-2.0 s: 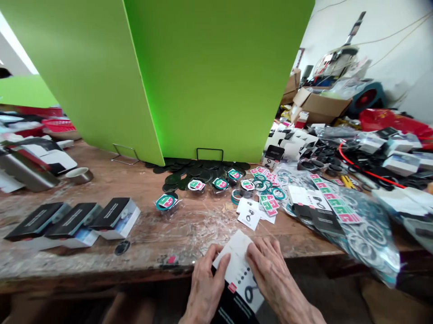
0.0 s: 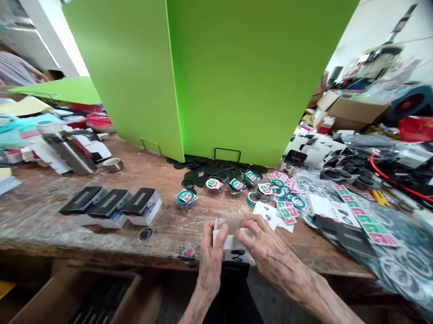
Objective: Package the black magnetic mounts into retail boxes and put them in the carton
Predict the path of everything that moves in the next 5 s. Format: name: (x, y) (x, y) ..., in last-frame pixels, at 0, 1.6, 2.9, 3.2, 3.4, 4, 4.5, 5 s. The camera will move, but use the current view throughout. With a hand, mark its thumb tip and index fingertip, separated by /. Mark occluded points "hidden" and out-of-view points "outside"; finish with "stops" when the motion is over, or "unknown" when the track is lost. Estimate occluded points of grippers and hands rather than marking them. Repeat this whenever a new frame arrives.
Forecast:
black and white retail box: (232, 243) (244, 246) (154, 256) (162, 251) (183, 246) (206, 251) (222, 227) (230, 228)
bagged magnetic mount with teal ring: (186, 197) (186, 197) (186, 199) (208, 207) (230, 215) (226, 248) (232, 240) (237, 232)
left hand: (224, 229)/(224, 228) (243, 259)/(239, 233) (157, 270)/(132, 247) (161, 269)/(144, 236) (177, 272)/(173, 226) (203, 275)/(211, 229) (225, 243)/(206, 219) unknown
right hand: (253, 246)/(239, 241) (250, 238)/(249, 236) (178, 209)/(186, 191) unknown

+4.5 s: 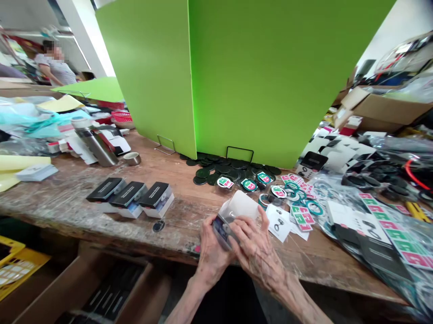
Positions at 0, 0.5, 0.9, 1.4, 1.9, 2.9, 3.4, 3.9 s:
black and white retail box: (231, 225) (240, 227) (248, 228) (248, 228) (248, 228) (248, 229) (248, 231) (249, 234)
bagged magnetic mount with teal ring: (241, 238) (247, 231) (247, 231) (247, 231) (247, 231) hidden hidden hidden
black round disc: hidden hidden hidden (206, 168) (256, 180) (246, 228) hidden hidden
small white instruction leaflet: (278, 223) (278, 223) (276, 221) (285, 205) (272, 174) hidden hidden hidden
right hand: (236, 237)/(227, 231) (282, 225)/(282, 211) (280, 224)/(279, 219) (290, 207)/(287, 205) (268, 178)/(264, 176) (258, 227)/(244, 215) (272, 235)/(270, 216) (261, 245)/(258, 225)

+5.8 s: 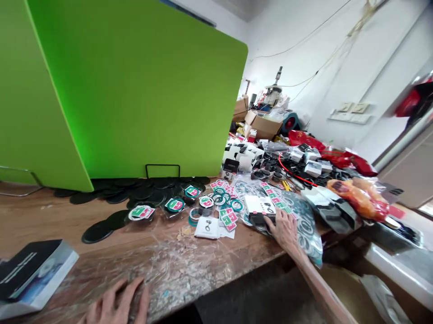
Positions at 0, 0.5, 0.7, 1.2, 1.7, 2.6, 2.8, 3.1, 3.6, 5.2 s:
black and white retail box: (262, 211) (262, 211) (252, 224) (182, 318) outside outside outside (152, 303) (143, 313) (155, 305)

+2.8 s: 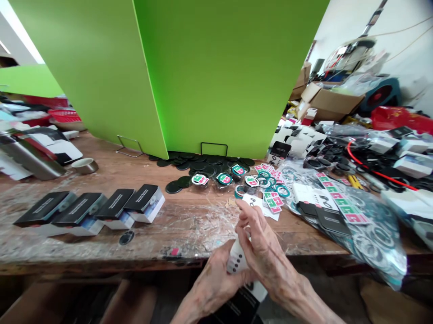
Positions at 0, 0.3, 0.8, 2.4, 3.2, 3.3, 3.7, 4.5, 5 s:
black and white retail box: (242, 274) (221, 235) (217, 237) (222, 238) (200, 234) (193, 232) (191, 235) (193, 249) (213, 221)
bagged magnetic mount with teal ring: (224, 180) (224, 180) (224, 180) (224, 180) (224, 180) (224, 180) (223, 180) (215, 243) (213, 237)
left hand: (251, 269)/(247, 243) (225, 238)/(217, 221) (206, 229)/(209, 225) (219, 251)/(216, 226) (202, 255)/(181, 217) (195, 251)/(177, 216) (187, 252)/(176, 219) (192, 273)/(198, 224) (218, 243)/(200, 213)
right hand: (247, 230)/(242, 201) (247, 224)/(228, 230) (232, 237)/(217, 240) (225, 231)/(223, 226) (235, 224)/(223, 213) (233, 211)/(224, 199) (220, 188)/(221, 179) (226, 261)/(211, 241) (221, 237)/(213, 227)

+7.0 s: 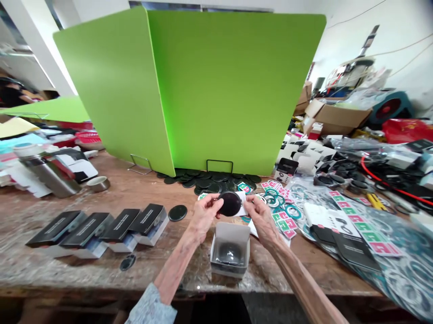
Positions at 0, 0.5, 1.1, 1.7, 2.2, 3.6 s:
black and white retail box: (230, 252) (232, 253) (231, 251) (233, 255) (232, 257) (77, 226)
black round disc: (229, 204) (230, 241) (225, 257) hidden hidden hidden
left hand: (227, 199)/(225, 198) (220, 254)/(219, 235) (222, 263)/(219, 241) (220, 261)/(212, 239) (222, 266)/(222, 243) (65, 231)/(60, 226)
right hand: (245, 201)/(243, 204) (253, 245)/(241, 238) (241, 250)/(226, 246) (250, 260)/(244, 240) (244, 267)/(239, 248) (92, 218)/(87, 200)

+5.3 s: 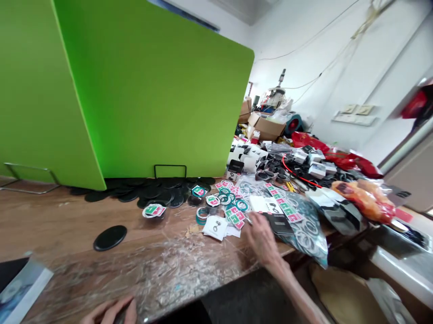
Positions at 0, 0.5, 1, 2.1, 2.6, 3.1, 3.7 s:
black and white retail box: (271, 214) (266, 213) (206, 298) hidden (166, 316) (160, 296) (169, 290)
right hand: (248, 226)/(246, 215) (274, 219)/(284, 211) (234, 284)/(226, 282) unknown

